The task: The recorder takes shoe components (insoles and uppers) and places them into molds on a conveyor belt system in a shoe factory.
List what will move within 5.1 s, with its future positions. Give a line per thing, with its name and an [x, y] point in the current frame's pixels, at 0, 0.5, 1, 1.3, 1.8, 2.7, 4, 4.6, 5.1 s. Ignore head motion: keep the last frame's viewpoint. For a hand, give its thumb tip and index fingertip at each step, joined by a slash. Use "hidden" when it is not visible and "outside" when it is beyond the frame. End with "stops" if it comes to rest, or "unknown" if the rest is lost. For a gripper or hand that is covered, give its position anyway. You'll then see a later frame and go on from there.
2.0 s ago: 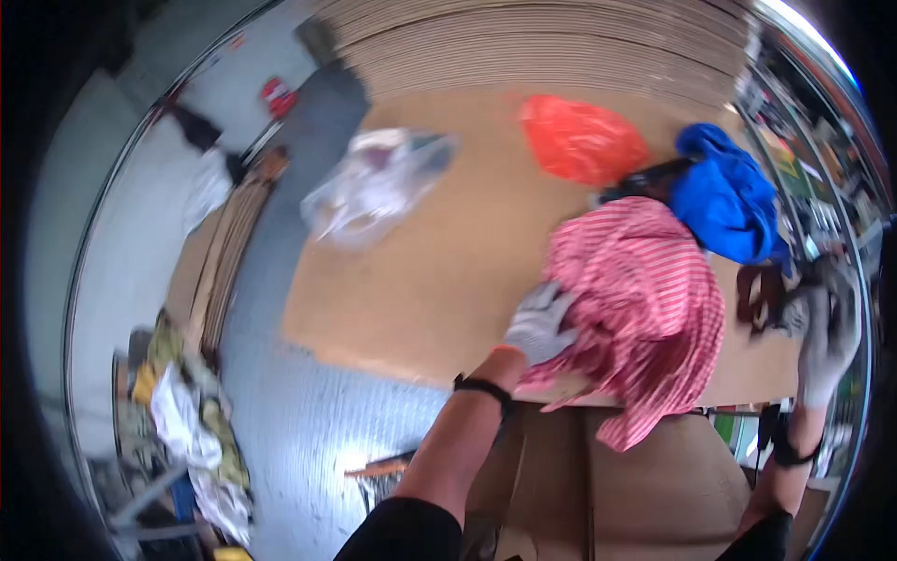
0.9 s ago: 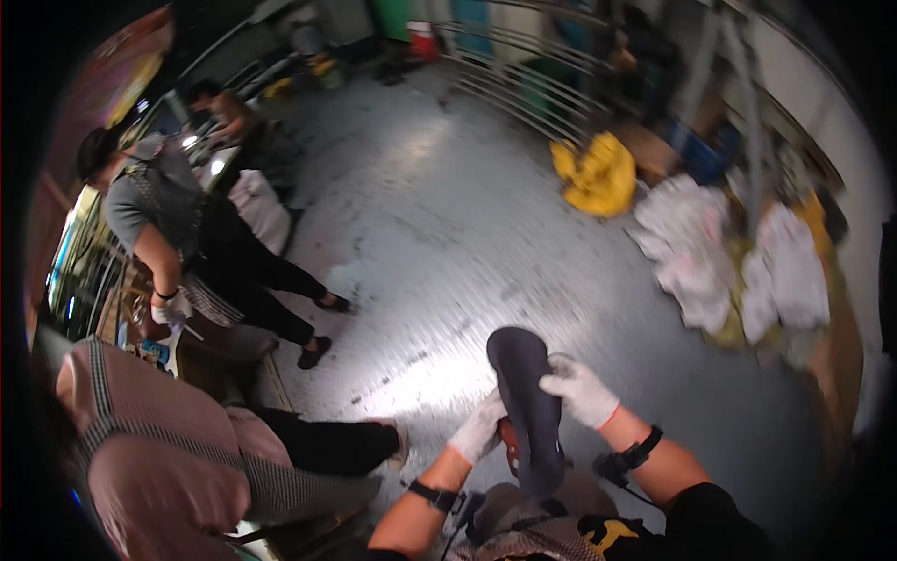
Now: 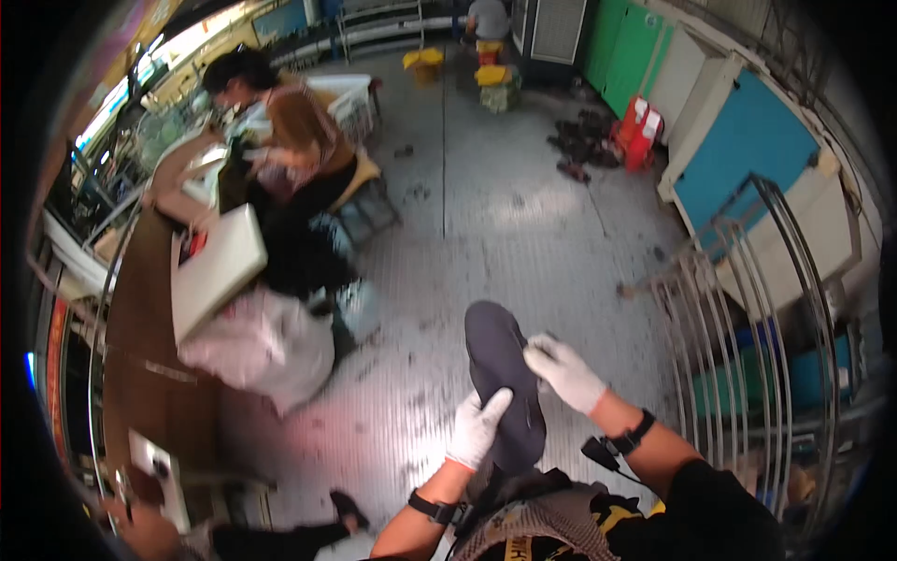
brown strapped sandal upper with black base: [505, 386] [451, 103] [421, 38] [380, 36] [337, 31] [257, 48] [171, 107] [143, 129] [127, 146]
left hand: [504, 394]/[508, 385] [452, 101]/[456, 107] [422, 37]/[423, 42] [384, 36]/[382, 38] [338, 31]/[339, 34] [257, 47]/[254, 51] [170, 107]/[170, 109] [141, 129]/[142, 130] [125, 146]/[126, 146]
right hand: [523, 359]/[521, 362] [460, 98]/[462, 104] [428, 32]/[430, 38] [383, 30]/[386, 34] [340, 28]/[340, 29] [258, 47]/[256, 48] [172, 102]/[171, 105] [145, 126]/[145, 129] [128, 144]/[129, 146]

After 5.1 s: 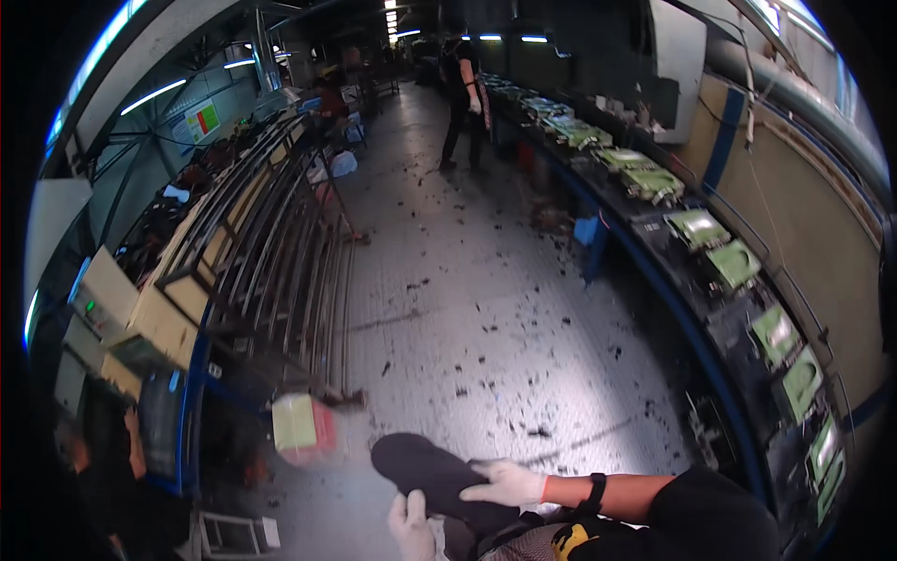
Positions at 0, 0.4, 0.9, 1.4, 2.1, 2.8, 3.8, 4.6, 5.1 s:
brown strapped sandal upper with black base: [437, 480] [389, 254] [363, 162] [374, 126] [377, 99] [370, 92] [353, 92] stops
left hand: [417, 490]/[424, 504] [375, 254]/[377, 261] [356, 166]/[358, 168] [370, 127]/[370, 127] [374, 97]/[374, 99] [369, 92]/[367, 94] [354, 91]/[351, 94] [353, 89]/[349, 90] [357, 96]/[355, 98]
right hand: [463, 493]/[467, 466] [406, 265]/[407, 266] [373, 160]/[374, 164] [379, 125]/[380, 129] [381, 100]/[382, 104] [374, 89]/[375, 92] [359, 93]/[358, 95] stops

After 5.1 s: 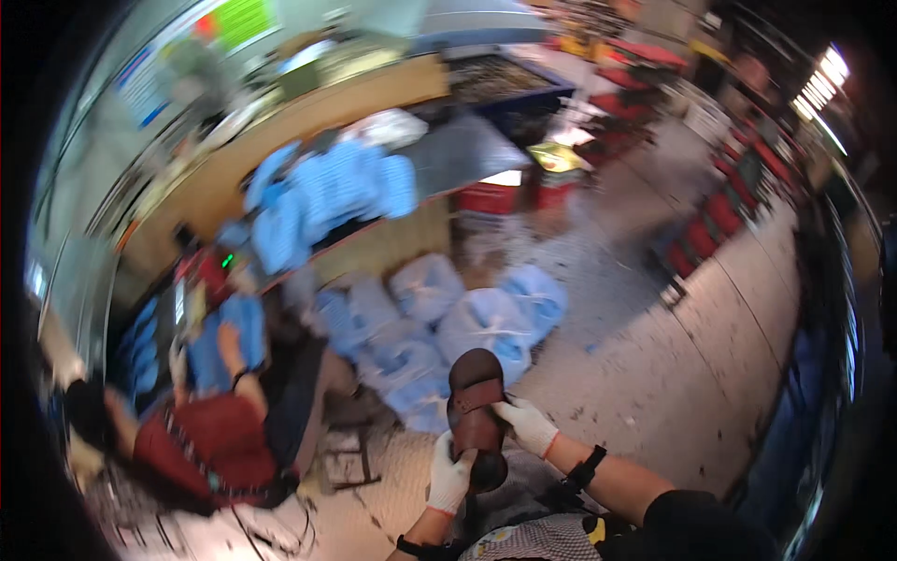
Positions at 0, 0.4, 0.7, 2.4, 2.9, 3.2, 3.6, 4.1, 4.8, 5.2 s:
brown strapped sandal upper with black base: [478, 417] [627, 396] [717, 356] [778, 175] [737, 135] [721, 126] [703, 102] [691, 84] [676, 88] [677, 96]
left hand: [473, 447]/[461, 431] [612, 413]/[607, 392] [702, 363]/[697, 343] [769, 177]/[768, 174] [738, 135]/[735, 134] [721, 125]/[718, 125] [703, 100]/[700, 101] [691, 83]/[689, 84] [679, 88]/[676, 88] [681, 93]/[677, 96]
right hand: [497, 403]/[486, 403] [645, 398]/[638, 390] [735, 360]/[727, 356] [781, 163]/[779, 164] [756, 147]/[752, 149] [738, 133]/[735, 133] [739, 157]/[738, 160] [724, 124]/[724, 127] [685, 101]/[685, 106] [680, 113]/[682, 119]

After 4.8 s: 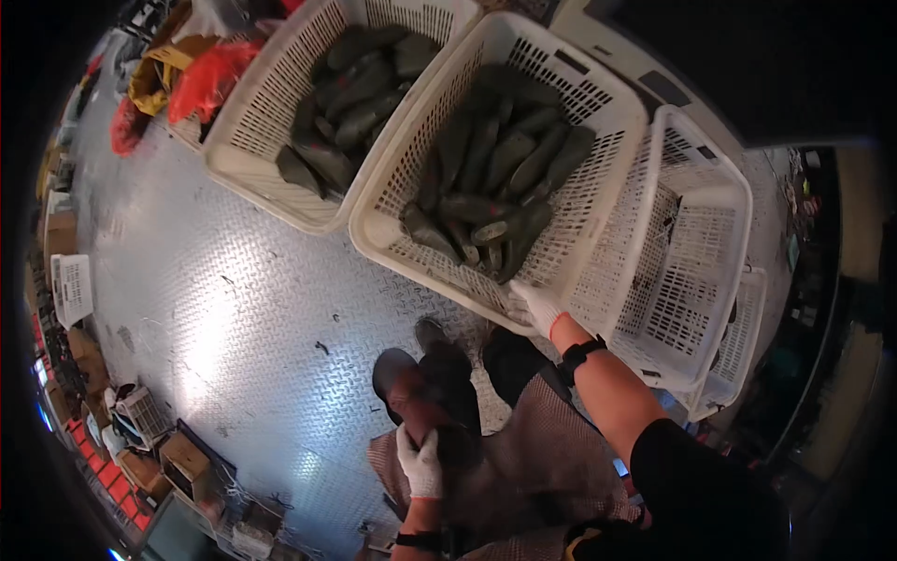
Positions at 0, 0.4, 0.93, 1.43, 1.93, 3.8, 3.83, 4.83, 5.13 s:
brown strapped sandal upper with black base: [418, 407] [434, 407] [398, 401] [545, 394] [710, 380] [694, 338] [693, 338] [687, 334] [688, 333]
olive green shoe last: hidden hidden hidden hidden [757, 363] [717, 335] [716, 336] [697, 337] [697, 337]
left hand: [431, 432]/[416, 418] [450, 432]/[431, 424] [408, 410]/[398, 407] [544, 414]/[532, 389] [707, 395]/[705, 379] [694, 357]/[693, 340] [694, 357]/[693, 340] [691, 355]/[685, 334] [691, 354]/[686, 335]
right hand: [512, 280]/[513, 284] [506, 227]/[519, 237] [503, 273]/[512, 270] [641, 446]/[638, 443] [680, 442]/[672, 439] [712, 330]/[715, 332] [714, 329]/[717, 331] [700, 309]/[702, 309] [690, 340]/[686, 330]

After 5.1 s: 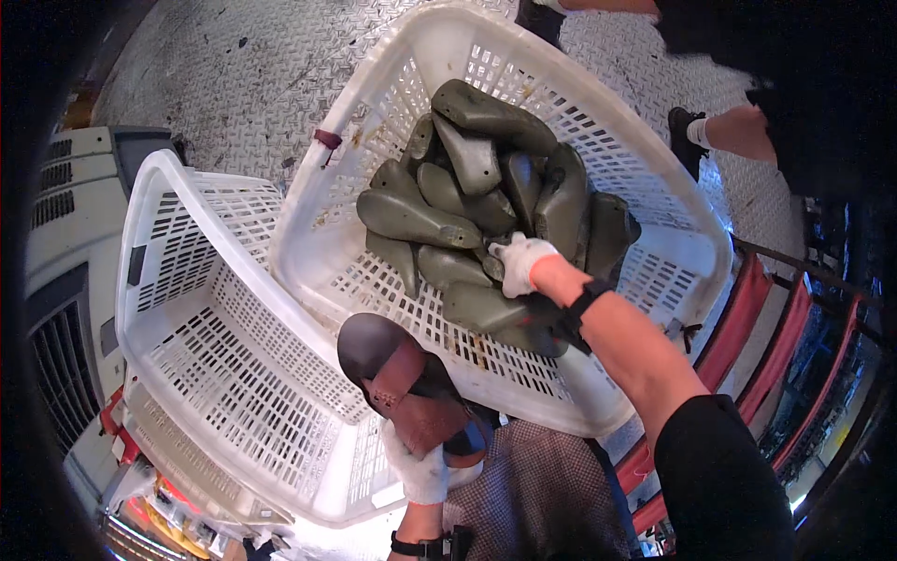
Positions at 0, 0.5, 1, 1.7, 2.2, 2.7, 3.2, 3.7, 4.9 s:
brown strapped sandal upper with black base: [409, 393] [453, 400] [734, 536] outside outside outside outside outside [757, 519]
olive green shoe last: [505, 261] [616, 364] outside outside outside outside outside outside [763, 524]
left hand: [436, 434]/[400, 412] [447, 427]/[437, 404] outside/[707, 539] outside outside outside outside outside [759, 511]/[755, 516]
right hand: [513, 287]/[504, 258] [645, 412]/[638, 345] outside outside outside outside outside outside [757, 528]/[757, 522]

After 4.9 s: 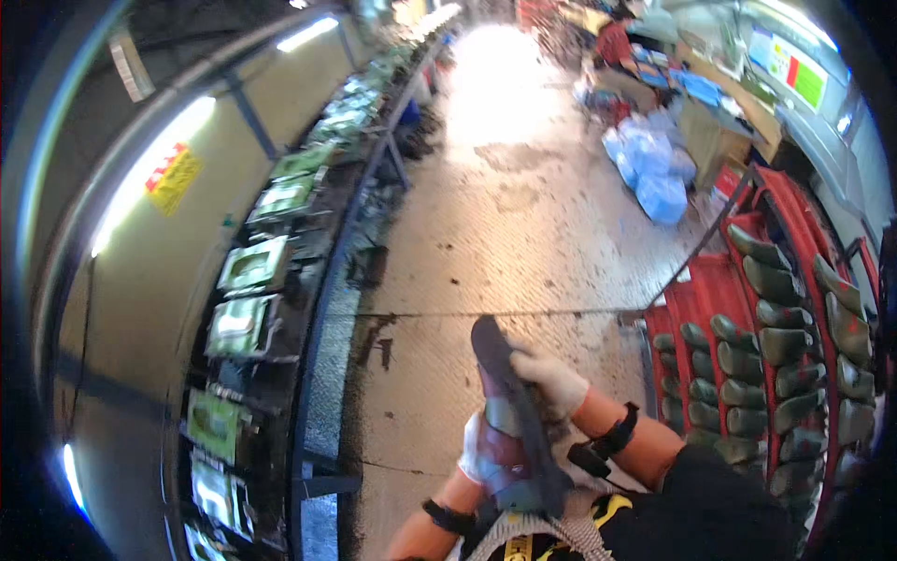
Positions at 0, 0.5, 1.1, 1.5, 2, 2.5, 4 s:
brown strapped sandal upper with black base: [513, 418] [546, 195] [587, 108] [600, 85] [595, 72] [594, 59] [527, 41]
light blue insole: hidden hidden hidden hidden hidden [692, 83] [531, 38]
left hand: [479, 416]/[511, 414] [555, 194]/[549, 199] [580, 110]/[585, 118] [594, 85]/[595, 91] [594, 68]/[598, 78] [598, 59]/[600, 65] [532, 38]/[525, 48]
right hand: [510, 355]/[489, 346] [545, 176]/[551, 182] [598, 96]/[592, 106] [607, 79]/[604, 85] [619, 72]/[622, 77] [688, 85]/[688, 83] [533, 35]/[531, 39]

